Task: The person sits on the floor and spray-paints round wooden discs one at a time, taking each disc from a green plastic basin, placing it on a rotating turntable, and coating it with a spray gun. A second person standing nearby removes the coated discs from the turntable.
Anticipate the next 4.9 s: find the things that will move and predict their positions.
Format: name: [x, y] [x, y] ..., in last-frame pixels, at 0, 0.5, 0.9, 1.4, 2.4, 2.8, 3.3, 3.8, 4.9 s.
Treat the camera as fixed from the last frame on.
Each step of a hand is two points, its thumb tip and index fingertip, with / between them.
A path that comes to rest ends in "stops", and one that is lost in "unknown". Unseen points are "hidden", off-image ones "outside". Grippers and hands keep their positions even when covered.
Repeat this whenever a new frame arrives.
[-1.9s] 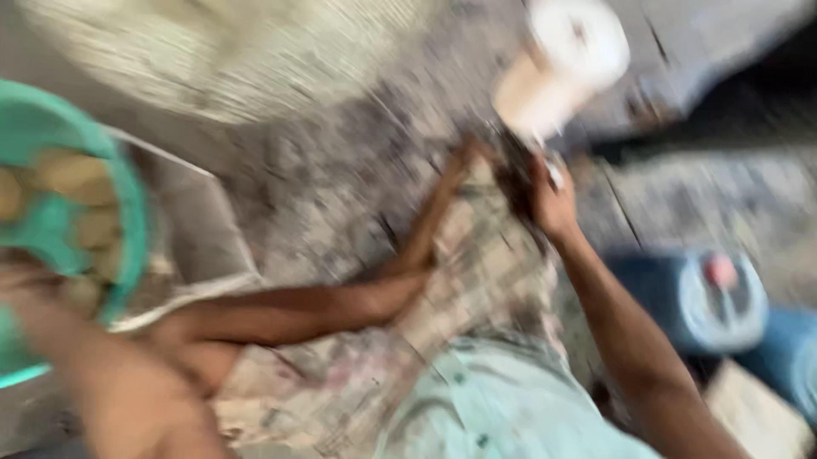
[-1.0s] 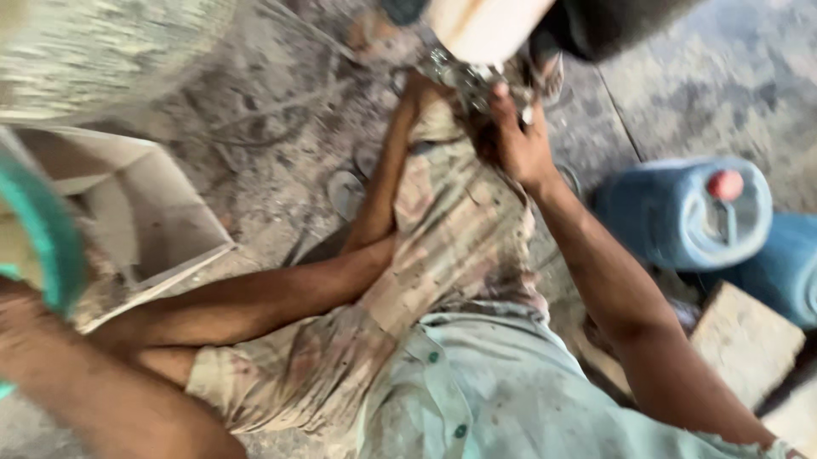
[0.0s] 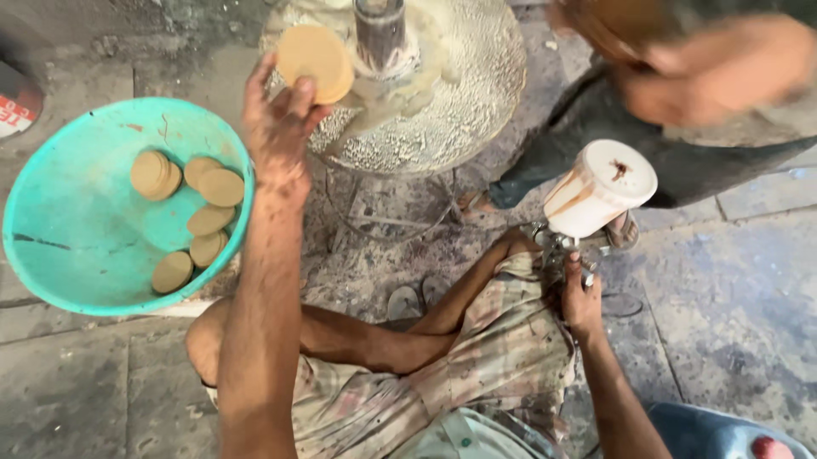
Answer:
spray gun with white paint cup: [574, 223] [573, 225] [648, 220] [792, 144] [806, 192] [791, 166] [803, 115] [783, 24] [588, 230]
paint-crusted round turntable: [393, 74] [393, 74] [387, 65] [373, 76] [379, 74] [383, 73] [385, 70] [381, 71] [394, 74]
round wooden disc: [314, 64] outside outside stops
left hand: [307, 86]/[269, 58] [367, 7]/outside [279, 120]/[277, 119] [346, 181]/[324, 155] [390, 197]/[350, 157] [415, 207]/[396, 165] [417, 208]/[400, 171] [418, 214]/[394, 168] [220, 197]/[187, 197]
right hand: [572, 253]/[561, 270] [572, 259]/[557, 270] [655, 260]/[613, 259] outside/[720, 223] outside/[732, 247] outside/[719, 228] outside/[729, 146] outside/[727, 70] [579, 254]/[566, 266]

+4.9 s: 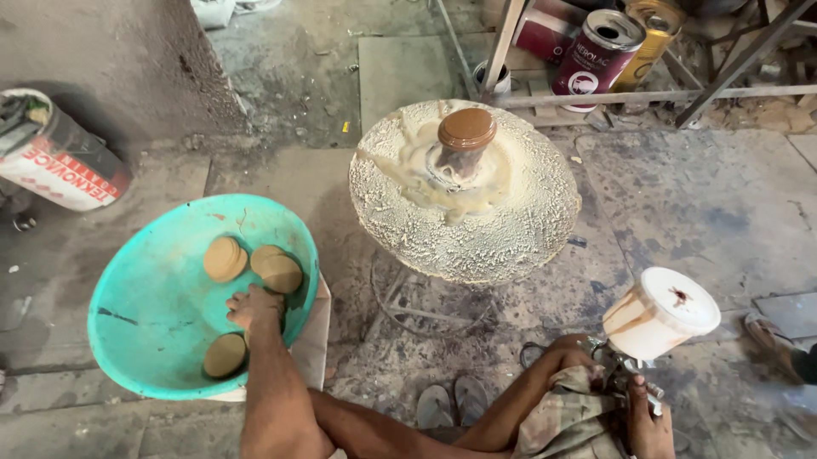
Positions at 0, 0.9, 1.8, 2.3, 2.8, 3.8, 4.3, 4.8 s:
spray gun with white paint cup: [641, 344] [581, 374] [603, 356] [606, 356] [608, 359] outside outside outside
round wooden disc: [266, 306] [454, 358] [375, 284] [442, 155] [473, 129] [484, 143] stops
left hand: [280, 283]/[250, 281] [444, 324]/[442, 325] [362, 297]/[348, 264] [428, 153]/[404, 133] [451, 125]/[414, 111] [498, 329]/[463, 281] [466, 313]/[449, 270] [406, 282]/[380, 254]
right hand: [634, 370]/[619, 381] [601, 400]/[595, 397] [611, 389]/[601, 396] [615, 390]/[600, 396] [618, 394]/[607, 408] outside outside outside

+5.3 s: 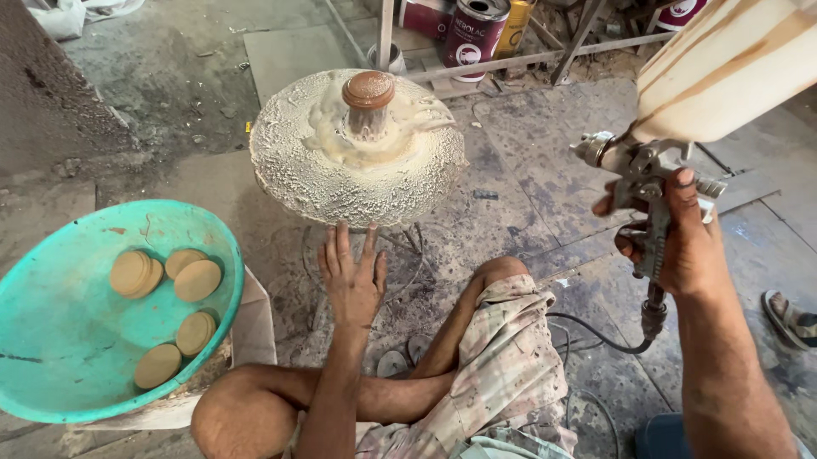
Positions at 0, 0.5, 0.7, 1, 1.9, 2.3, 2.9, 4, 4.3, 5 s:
spray gun with white paint cup: [657, 147] [629, 111] [629, 117] [581, 206] [542, 263] [523, 277] [496, 278] [507, 278] stops
round wooden disc: [197, 280] [197, 280] [197, 280] [206, 269] [173, 261] [313, 290] [393, 308] [397, 304] [377, 284] [325, 181]
left hand: [382, 254]/[372, 226] [388, 258]/[368, 227] [361, 246]/[332, 218] [213, 245]/[181, 236] [182, 228]/[145, 257] [281, 273]/[295, 272] [368, 283]/[393, 282] [369, 292]/[387, 290] [348, 283]/[372, 277] [322, 195]/[304, 182]
right hand: [695, 175]/[626, 174] [662, 134]/[608, 143] [664, 150]/[607, 150] [600, 226]/[572, 228] [542, 287]/[535, 298] [532, 302]/[533, 321] [519, 304]/[516, 292] [519, 302]/[516, 298] [520, 302]/[516, 297] [522, 301]/[520, 310]

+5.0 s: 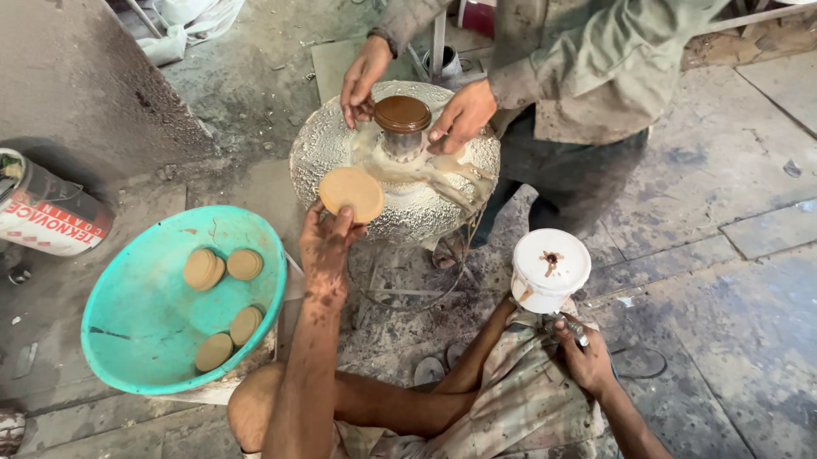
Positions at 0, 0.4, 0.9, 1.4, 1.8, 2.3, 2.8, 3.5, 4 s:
spray gun with white paint cup: [549, 293] [554, 295] [558, 296] [690, 230] [719, 152] [711, 155] [694, 168] [687, 191] [695, 163]
round wooden disc: [351, 195] [374, 167] [403, 112] [392, 118] stops
left hand: [346, 209]/[335, 195] [369, 178]/[353, 164] [392, 116]/[368, 111] [301, 184]/[288, 175] [327, 224]/[311, 209] [461, 292]/[439, 249] [439, 282]/[406, 247] [342, 246]/[318, 225] [375, 258]/[355, 234]
right hand: [558, 321]/[558, 330] [559, 323]/[557, 329] [559, 320]/[556, 323] [693, 275]/[637, 273] [758, 178]/[681, 199] [750, 176]/[686, 207] [736, 199]/[668, 213] [730, 222]/[658, 234] [735, 194]/[659, 184]

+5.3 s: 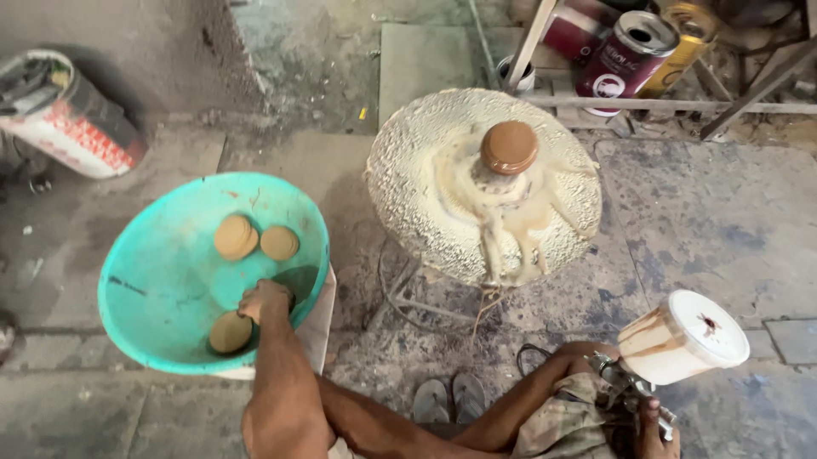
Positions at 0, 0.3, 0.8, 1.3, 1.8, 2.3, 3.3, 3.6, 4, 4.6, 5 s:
spray gun with white paint cup: [654, 363] [645, 364] [571, 373] [606, 347] [624, 357] [627, 358] [619, 352] [621, 351] [619, 356] [622, 365] [622, 365]
round wooden disc: [271, 301] [281, 249] [448, 363] [462, 376] [454, 370] [456, 370] [389, 324] [374, 313] [363, 277] [474, 156] [492, 138]
left hand: [280, 283]/[260, 281] [312, 246]/[259, 241] [469, 361]/[438, 332] [477, 349]/[475, 341] [461, 340]/[448, 333] [462, 336]/[464, 332] [377, 317]/[363, 310] [372, 319]/[347, 303] [359, 290]/[328, 268] [468, 160]/[443, 141] [491, 136]/[462, 126]
right hand: [649, 384]/[649, 399] [640, 388]/[628, 394] [596, 412]/[590, 422] [614, 383]/[607, 412] [625, 385]/[614, 405] [628, 388]/[611, 409] [622, 384]/[633, 394] [620, 386]/[630, 391] [623, 389]/[617, 404] [626, 395]/[621, 400] [628, 398]/[615, 404]

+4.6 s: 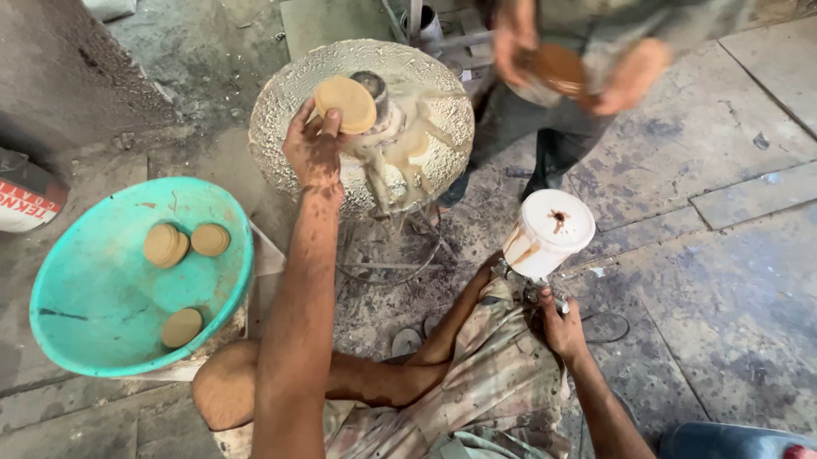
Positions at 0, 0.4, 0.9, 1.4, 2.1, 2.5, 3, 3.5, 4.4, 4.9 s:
spray gun with white paint cup: [539, 261] [539, 261] [648, 222] [698, 163] [680, 149] [670, 155] [667, 156] [645, 114] [583, 223] [555, 244]
round wooden disc: [345, 105] [361, 83] [353, 80] stops
round wooden disc: [181, 326] [181, 326] [181, 326] [181, 326] [181, 326] [181, 326] [181, 326] [181, 326] [180, 324] [182, 295]
left hand: [336, 109]/[314, 97] [353, 80]/[329, 79] [266, 150]/[250, 142] [330, 218]/[289, 194] [382, 242]/[337, 207] [392, 245]/[367, 215] [393, 238]/[376, 208] [418, 244]/[399, 207] [200, 302]/[170, 307] [195, 272]/[167, 283]
right hand: [542, 284]/[548, 292] [544, 286]/[544, 297] [666, 262]/[616, 252] [750, 197]/[666, 219] [724, 184]/[646, 205] [717, 190]/[642, 201] [709, 196]/[639, 194] [683, 147]/[621, 170] [598, 246]/[576, 250] [556, 273]/[549, 286]

